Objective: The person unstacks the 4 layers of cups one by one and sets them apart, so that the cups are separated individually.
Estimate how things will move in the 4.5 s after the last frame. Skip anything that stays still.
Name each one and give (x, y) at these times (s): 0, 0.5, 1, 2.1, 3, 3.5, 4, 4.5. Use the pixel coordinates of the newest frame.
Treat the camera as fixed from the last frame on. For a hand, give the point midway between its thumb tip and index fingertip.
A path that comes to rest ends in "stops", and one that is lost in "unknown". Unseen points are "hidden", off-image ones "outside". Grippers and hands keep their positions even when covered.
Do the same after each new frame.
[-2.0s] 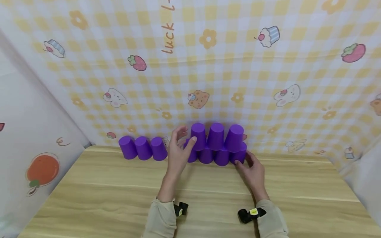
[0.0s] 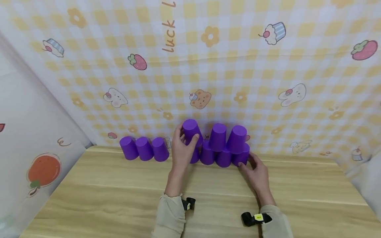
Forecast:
purple plastic cup: (192, 132) (152, 131) (130, 137) (107, 151) (113, 149) (115, 147) stops
left hand: (189, 128) (148, 129) (123, 135) (98, 149) (105, 148) (107, 147) (106, 147) (94, 143)

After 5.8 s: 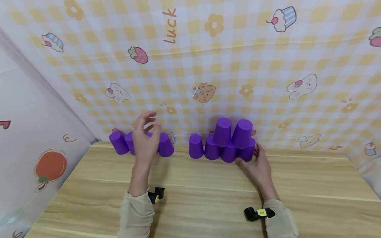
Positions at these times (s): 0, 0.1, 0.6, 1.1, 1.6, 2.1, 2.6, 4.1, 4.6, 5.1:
purple plastic cup: (222, 132) (222, 132) (222, 132) (223, 131) (222, 130) (223, 129) (220, 127) (178, 126) (151, 129) (139, 135)
left hand: (155, 119) (166, 120) (201, 123) (218, 127) (218, 125) (220, 126) (216, 123) (172, 122) (145, 126) (131, 132)

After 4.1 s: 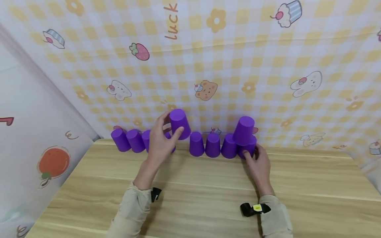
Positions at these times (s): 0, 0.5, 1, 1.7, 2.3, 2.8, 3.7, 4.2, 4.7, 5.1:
purple plastic cup: (180, 124) (152, 127) (140, 133) (123, 149) (122, 154) (124, 152) stops
left hand: (173, 120) (146, 124) (133, 130) (116, 146) (114, 152) (115, 151) (112, 138) (151, 130) (197, 129) (230, 126)

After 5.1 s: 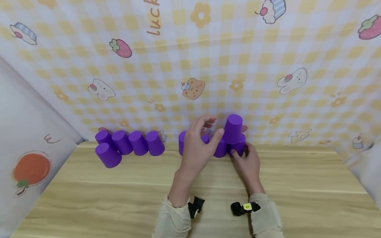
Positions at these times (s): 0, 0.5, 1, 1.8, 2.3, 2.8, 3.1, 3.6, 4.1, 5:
purple plastic cup: (232, 128) (232, 127) (232, 127) (227, 125) (225, 123) (209, 120) (192, 127) (175, 131) (164, 136) (133, 153)
left hand: (218, 125) (229, 121) (232, 123) (227, 120) (225, 119) (208, 117) (191, 123) (172, 129) (159, 134) (126, 152)

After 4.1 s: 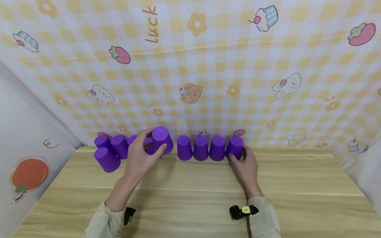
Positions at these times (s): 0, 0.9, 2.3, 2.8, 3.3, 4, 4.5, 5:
purple plastic cup: (163, 140) (133, 156) (126, 158) stops
left hand: (157, 138) (125, 156) (116, 157) (112, 155) (122, 148) (172, 144) (180, 141) (182, 142)

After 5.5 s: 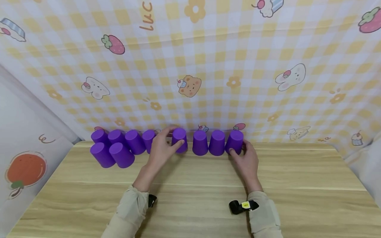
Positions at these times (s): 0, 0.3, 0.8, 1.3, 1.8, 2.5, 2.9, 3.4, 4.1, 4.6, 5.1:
purple plastic cup: (180, 140) (174, 142) (161, 148) (147, 155) (142, 157) stops
left hand: (178, 135) (172, 137) (157, 145) (143, 152) (136, 153) (130, 152) (131, 150) (147, 150) (191, 144) (199, 137) (198, 136)

